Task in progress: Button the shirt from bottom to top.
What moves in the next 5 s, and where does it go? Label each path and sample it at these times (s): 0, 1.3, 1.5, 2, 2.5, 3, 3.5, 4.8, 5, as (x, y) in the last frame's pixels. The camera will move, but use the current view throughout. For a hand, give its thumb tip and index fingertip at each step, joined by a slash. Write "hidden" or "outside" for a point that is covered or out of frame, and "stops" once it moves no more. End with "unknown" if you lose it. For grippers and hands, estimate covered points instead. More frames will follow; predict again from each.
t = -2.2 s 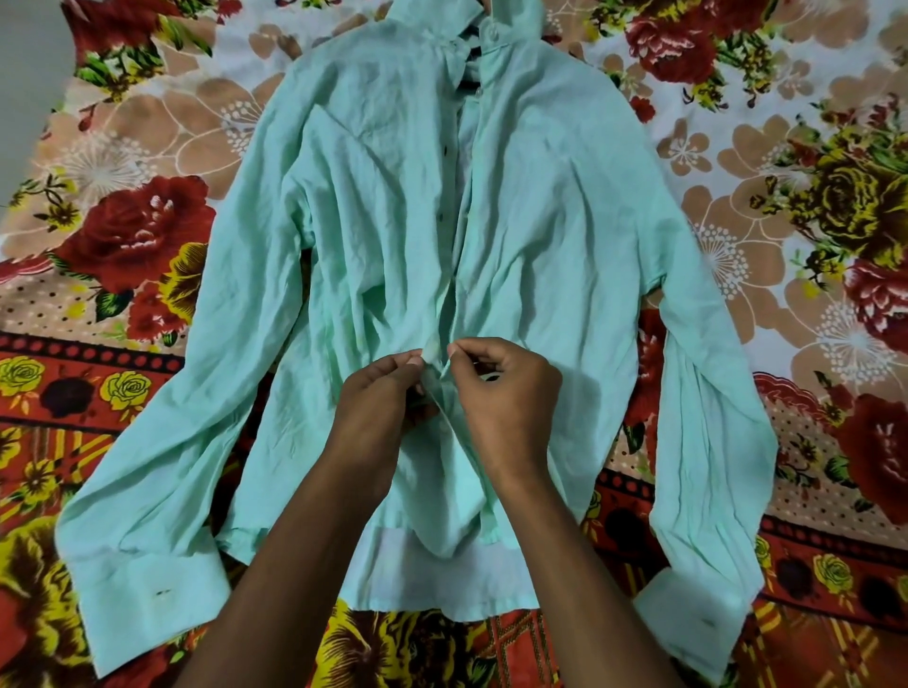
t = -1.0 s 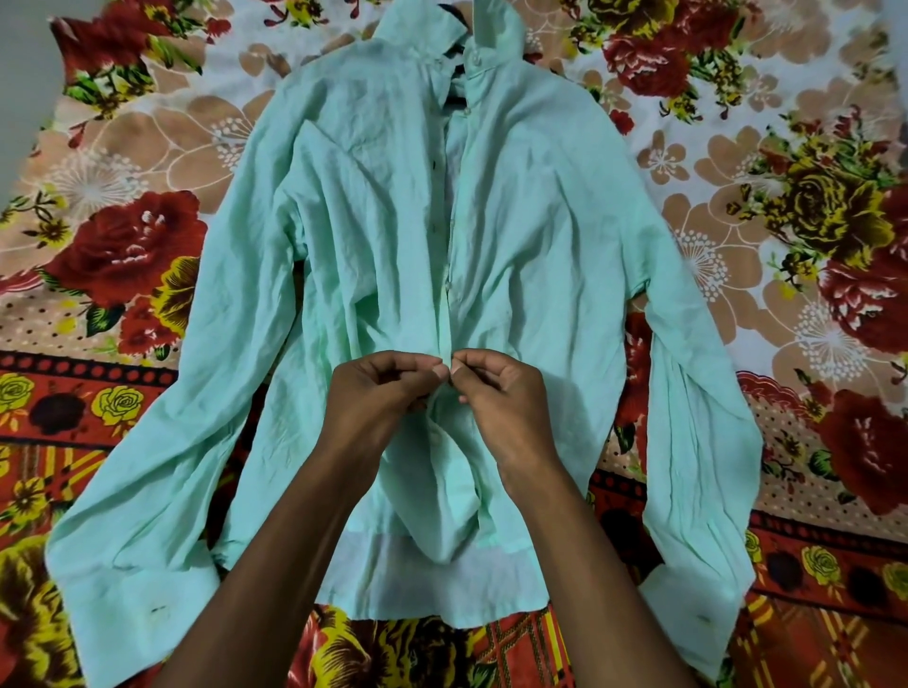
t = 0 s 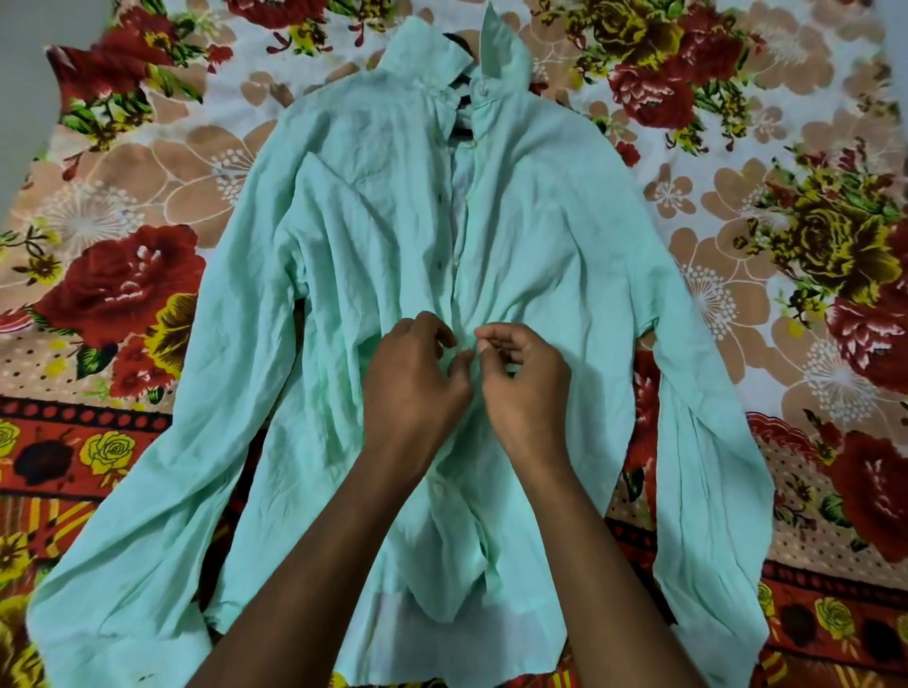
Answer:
mint green button-up shirt: (457, 338) (447, 320) (447, 322) (451, 320) (439, 328) (436, 330) (439, 327) (449, 321) (448, 321)
left hand: (467, 349)/(450, 341) (437, 329)/(441, 326) (438, 326)/(440, 328) (463, 259)/(446, 254) (425, 262)/(433, 262) (422, 253)/(428, 260) (429, 251)/(435, 255) (436, 236)/(432, 241) (458, 197)/(448, 192)
right hand: (488, 344)/(478, 334) (454, 315)/(442, 316) (457, 322)/(448, 320) (485, 264)/(479, 259) (439, 253)/(448, 262) (439, 261)/(443, 255) (446, 253)/(442, 254) (461, 250)/(471, 253) (478, 197)/(470, 193)

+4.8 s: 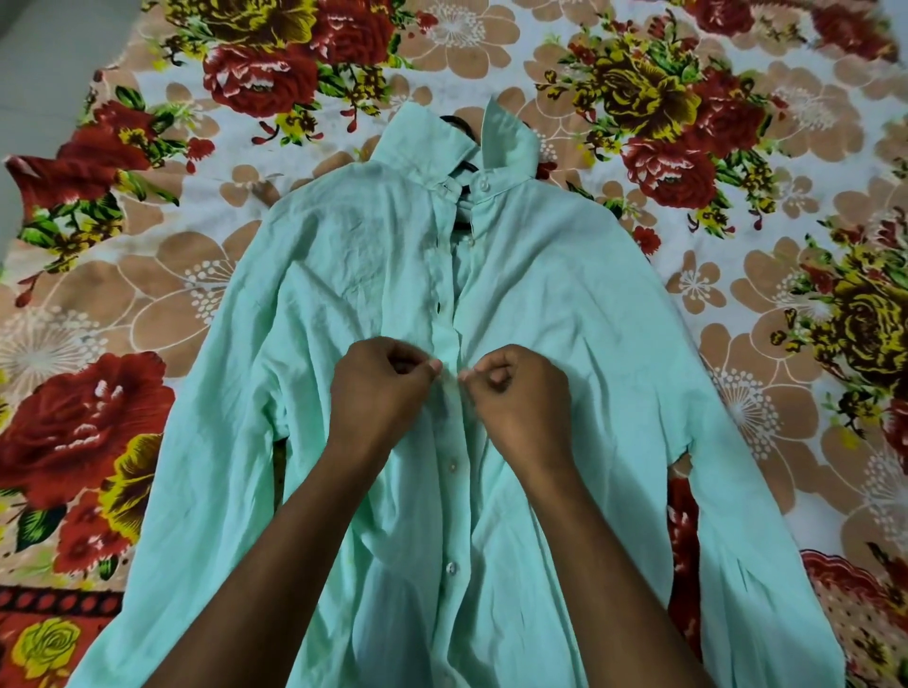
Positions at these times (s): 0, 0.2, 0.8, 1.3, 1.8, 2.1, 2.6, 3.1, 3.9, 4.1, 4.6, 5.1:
mint green button-up shirt: (453, 457) (452, 457) (447, 453) (451, 452) (452, 450) (453, 453) (453, 442) (452, 439) (454, 437) (454, 437) (455, 435) (453, 428)
left hand: (437, 357)/(432, 362) (460, 314)/(449, 306) (427, 303)/(430, 310) (433, 301)/(438, 302) (440, 311)/(440, 314) (440, 311)/(442, 312) (453, 244)/(441, 255) (430, 225)/(433, 246) (434, 221)/(440, 243) (444, 232)/(448, 234) (445, 239)/(446, 245) (473, 192)/(450, 176)
right hand: (465, 368)/(476, 373) (483, 308)/(475, 304) (454, 304)/(455, 312) (457, 299)/(451, 304) (453, 295)/(442, 302) (460, 307)/(469, 300) (455, 235)/(462, 248) (463, 230)/(457, 239) (457, 223)/(453, 235) (459, 227)/(451, 235) (460, 225)/(450, 241) (484, 184)/(479, 187)

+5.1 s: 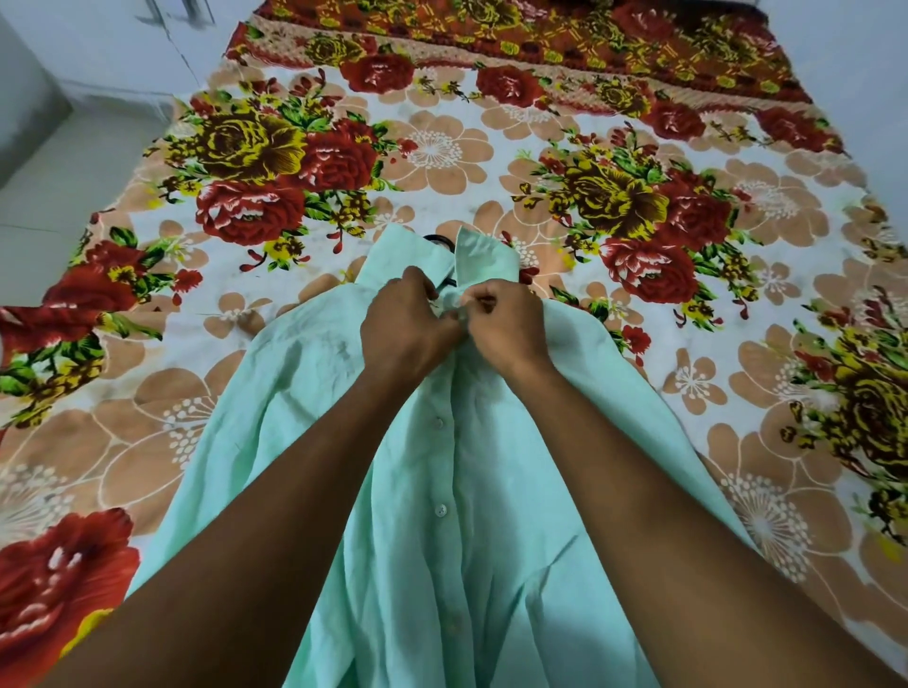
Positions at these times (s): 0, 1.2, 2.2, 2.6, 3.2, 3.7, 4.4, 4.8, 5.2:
mint green button-up shirt: (451, 567) (449, 568) (449, 566) (449, 568) (450, 570) (447, 569) (453, 576) (443, 681) (443, 681)
left hand: (457, 311)/(434, 296) (437, 309)/(428, 309) (433, 311)/(397, 309) (437, 313)/(403, 310) (436, 316)/(399, 305) (435, 310)/(405, 318) (399, 338)/(411, 305) (217, 573)/(235, 490) outside
right hand: (468, 301)/(463, 303) (458, 303)/(452, 298) (443, 310)/(441, 307) (444, 313)/(443, 308) (447, 309)/(442, 312) (449, 312)/(447, 312) (469, 321)/(456, 302) (319, 516)/(308, 466) outside

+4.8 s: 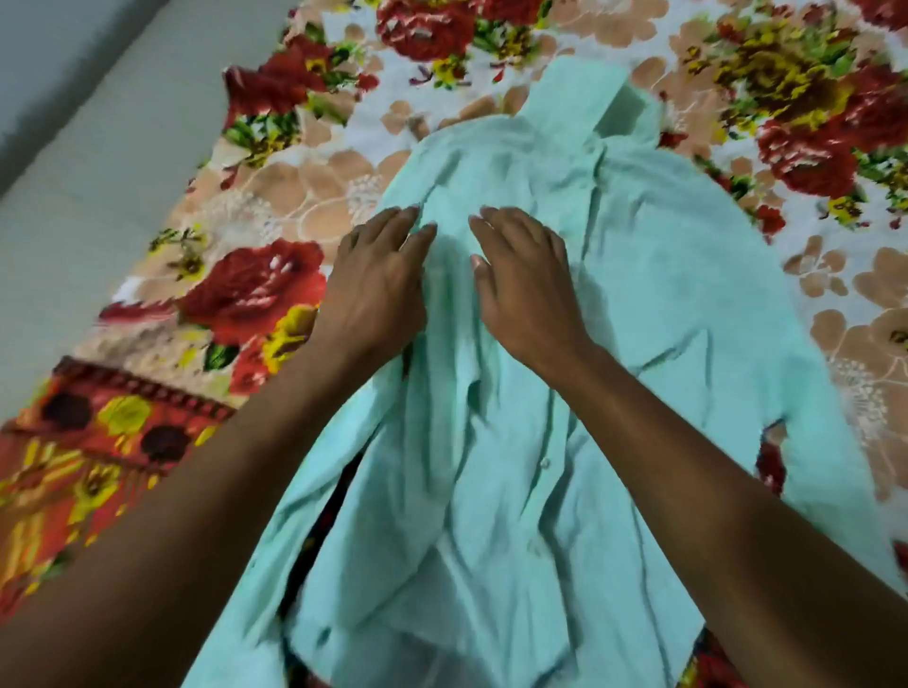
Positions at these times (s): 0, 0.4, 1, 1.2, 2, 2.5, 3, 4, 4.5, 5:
mint green button-up shirt: (553, 390) (553, 390) (501, 460) (502, 458) (511, 448) (495, 471) (491, 473) (485, 481) (490, 478) (500, 462)
left hand: (403, 281)/(421, 229) (241, 493)/(271, 428) outside/(177, 684) outside/(195, 676) (211, 671)/(220, 666) outside outside outside outside outside/(199, 680)
right hand: (482, 261)/(477, 227) (341, 478)/(336, 434) outside/(227, 666) outside/(234, 644) (237, 652)/(246, 670) (221, 687)/outside outside outside outside (230, 683)/(236, 684)

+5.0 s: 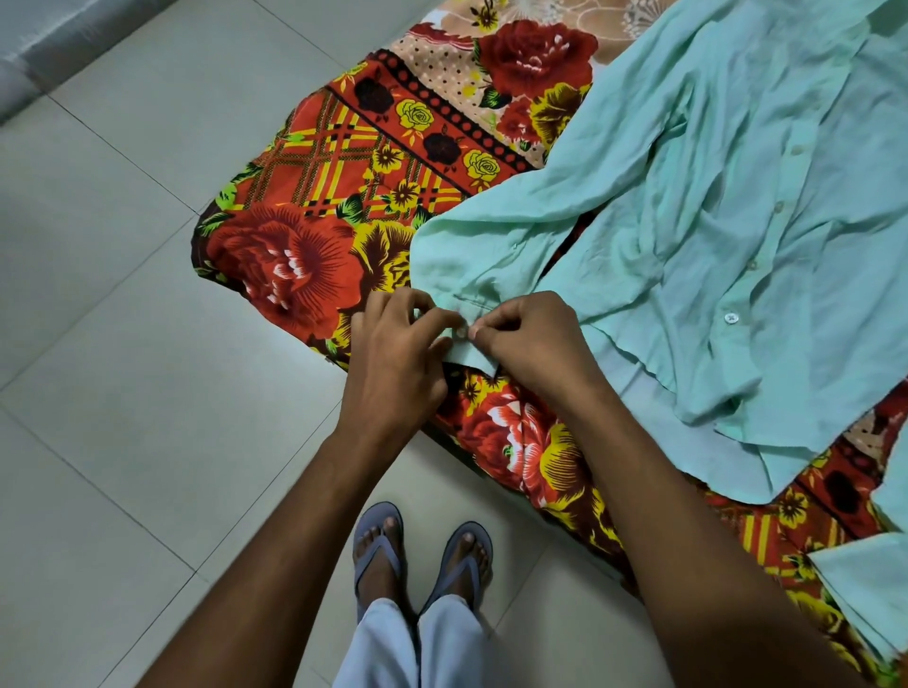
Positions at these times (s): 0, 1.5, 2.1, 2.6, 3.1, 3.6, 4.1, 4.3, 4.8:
mint green button-up shirt: (760, 214) (770, 235) (783, 239) (782, 237) (790, 246) (795, 248) (791, 248) (785, 243) (778, 242)
left hand: (437, 344)/(450, 318) (870, 604)/(853, 564) (880, 591)/(873, 595) outside/(880, 601) outside outside (904, 607)/(898, 615) outside/(880, 606) (905, 612)/(863, 587)
right hand: (475, 328)/(475, 334) (886, 617)/outside (884, 618)/(906, 621) (887, 610)/(899, 614) outside outside outside (901, 624)/outside (899, 624)/(901, 616)

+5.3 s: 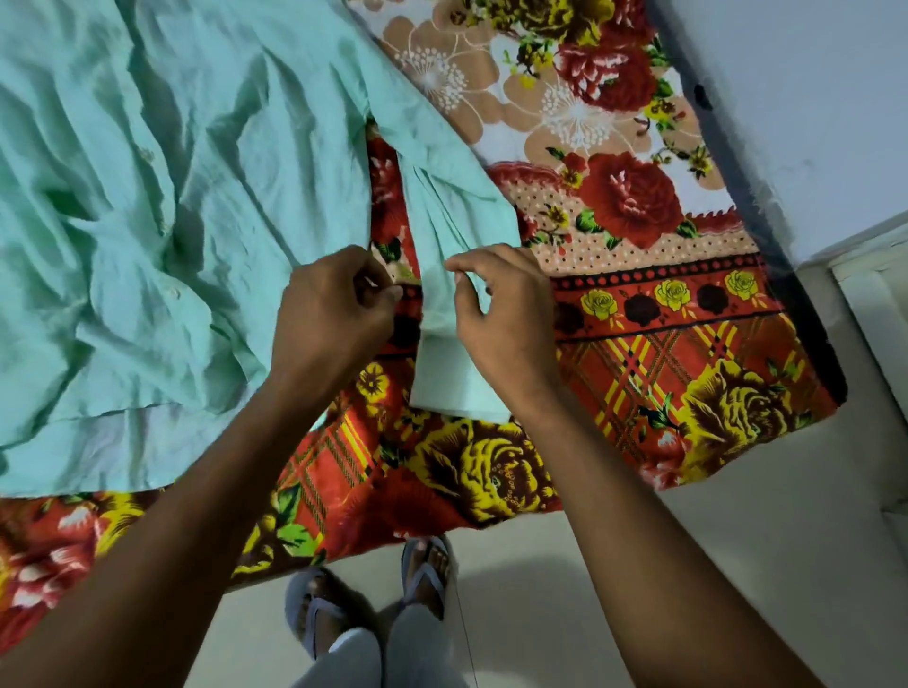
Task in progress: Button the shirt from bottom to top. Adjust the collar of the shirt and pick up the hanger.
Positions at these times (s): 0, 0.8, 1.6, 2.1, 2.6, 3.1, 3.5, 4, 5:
mint green button-up shirt: (167, 173) (167, 173) (162, 127) (165, 129) (163, 126) (163, 125) (148, 104) (162, 131) (121, 91)
left hand: (396, 289)/(389, 288) outside outside outside outside outside outside outside outside
right hand: (464, 276)/(452, 265) outside outside outside outside outside outside outside outside

